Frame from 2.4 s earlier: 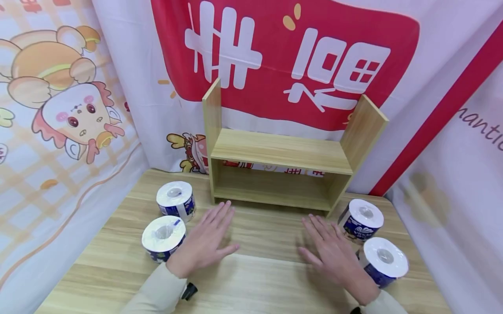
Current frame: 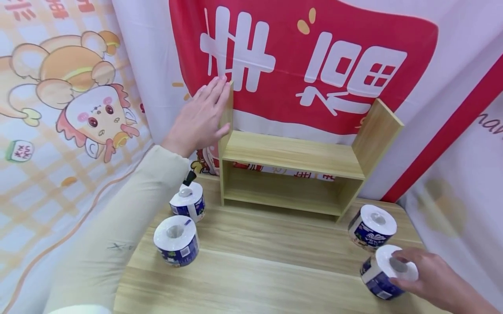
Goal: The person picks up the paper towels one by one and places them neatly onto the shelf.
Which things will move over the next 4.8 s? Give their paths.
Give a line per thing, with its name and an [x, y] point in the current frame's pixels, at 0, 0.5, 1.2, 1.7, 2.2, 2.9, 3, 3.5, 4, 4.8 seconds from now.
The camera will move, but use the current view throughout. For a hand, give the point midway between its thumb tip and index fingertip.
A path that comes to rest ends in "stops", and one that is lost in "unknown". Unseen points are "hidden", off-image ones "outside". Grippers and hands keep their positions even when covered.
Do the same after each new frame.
blue-wrapped paper roll: [387, 272] [388, 273] [387, 272] [386, 272] [383, 275] [372, 263] [369, 260] [354, 246] [339, 237] [317, 224]
right hand: [386, 270] [384, 276] [382, 274] [382, 275] [380, 276] [369, 267] [366, 264] [352, 250] [337, 241] [312, 227]

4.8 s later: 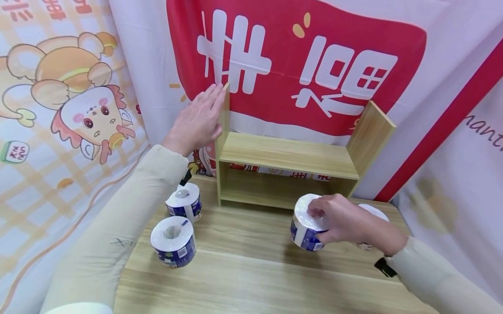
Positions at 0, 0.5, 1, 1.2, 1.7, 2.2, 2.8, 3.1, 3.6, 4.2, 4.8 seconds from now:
blue-wrapped paper roll: [311, 222] [296, 208] [278, 189] [274, 183] [264, 168] [251, 153] [245, 140] [242, 137] stops
right hand: [308, 226] [292, 211] [274, 192] [269, 185] [259, 170] [246, 153] [238, 140] [234, 137] [231, 136] [232, 132] [249, 131]

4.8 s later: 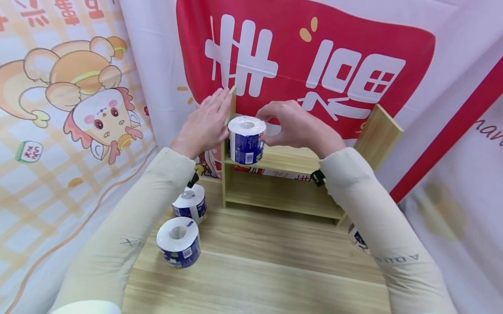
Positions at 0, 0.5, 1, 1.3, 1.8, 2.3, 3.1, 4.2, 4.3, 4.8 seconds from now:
right hand: [255, 132] [287, 143] [324, 161] [348, 176] [374, 196] [376, 216] [370, 231] stops

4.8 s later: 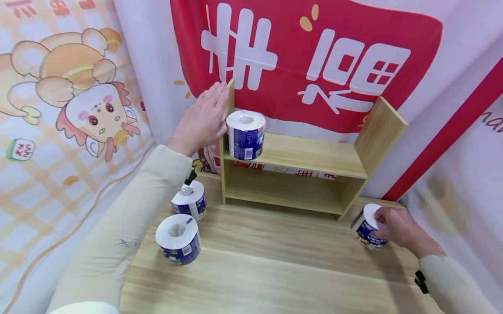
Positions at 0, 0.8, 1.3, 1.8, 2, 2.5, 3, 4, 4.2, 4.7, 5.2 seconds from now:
blue-wrapped paper roll: [373, 227] [375, 230] [374, 235] [367, 232] [364, 229] [359, 221] [354, 206] [352, 166] [352, 156] [352, 146] [354, 146]
right hand: [369, 227] [371, 229] [373, 234] [367, 231] [365, 229] [359, 222] [356, 207] [353, 166] [352, 155] [349, 142] [351, 142]

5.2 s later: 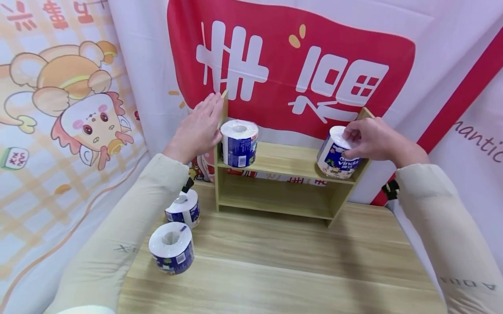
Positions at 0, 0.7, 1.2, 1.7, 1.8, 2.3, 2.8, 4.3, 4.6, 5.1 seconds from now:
right hand: [338, 148] [336, 151] [335, 153] [334, 153] [335, 153] [339, 140] [354, 125] [360, 132] unknown

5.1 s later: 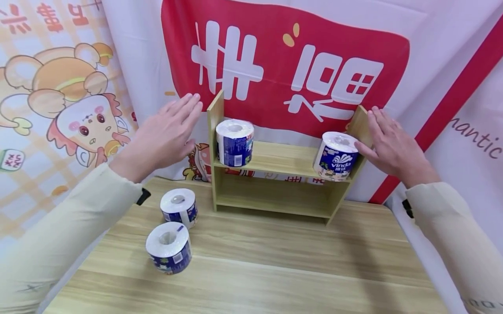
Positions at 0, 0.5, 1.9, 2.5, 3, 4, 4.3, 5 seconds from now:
blue-wrapped paper roll: [169, 248] [169, 248] [171, 247] [172, 247] [172, 247] [173, 250] [175, 249] [182, 248]
left hand: [195, 126] [184, 165] [166, 247] [168, 256] [168, 255] [165, 255] [168, 254] [174, 252]

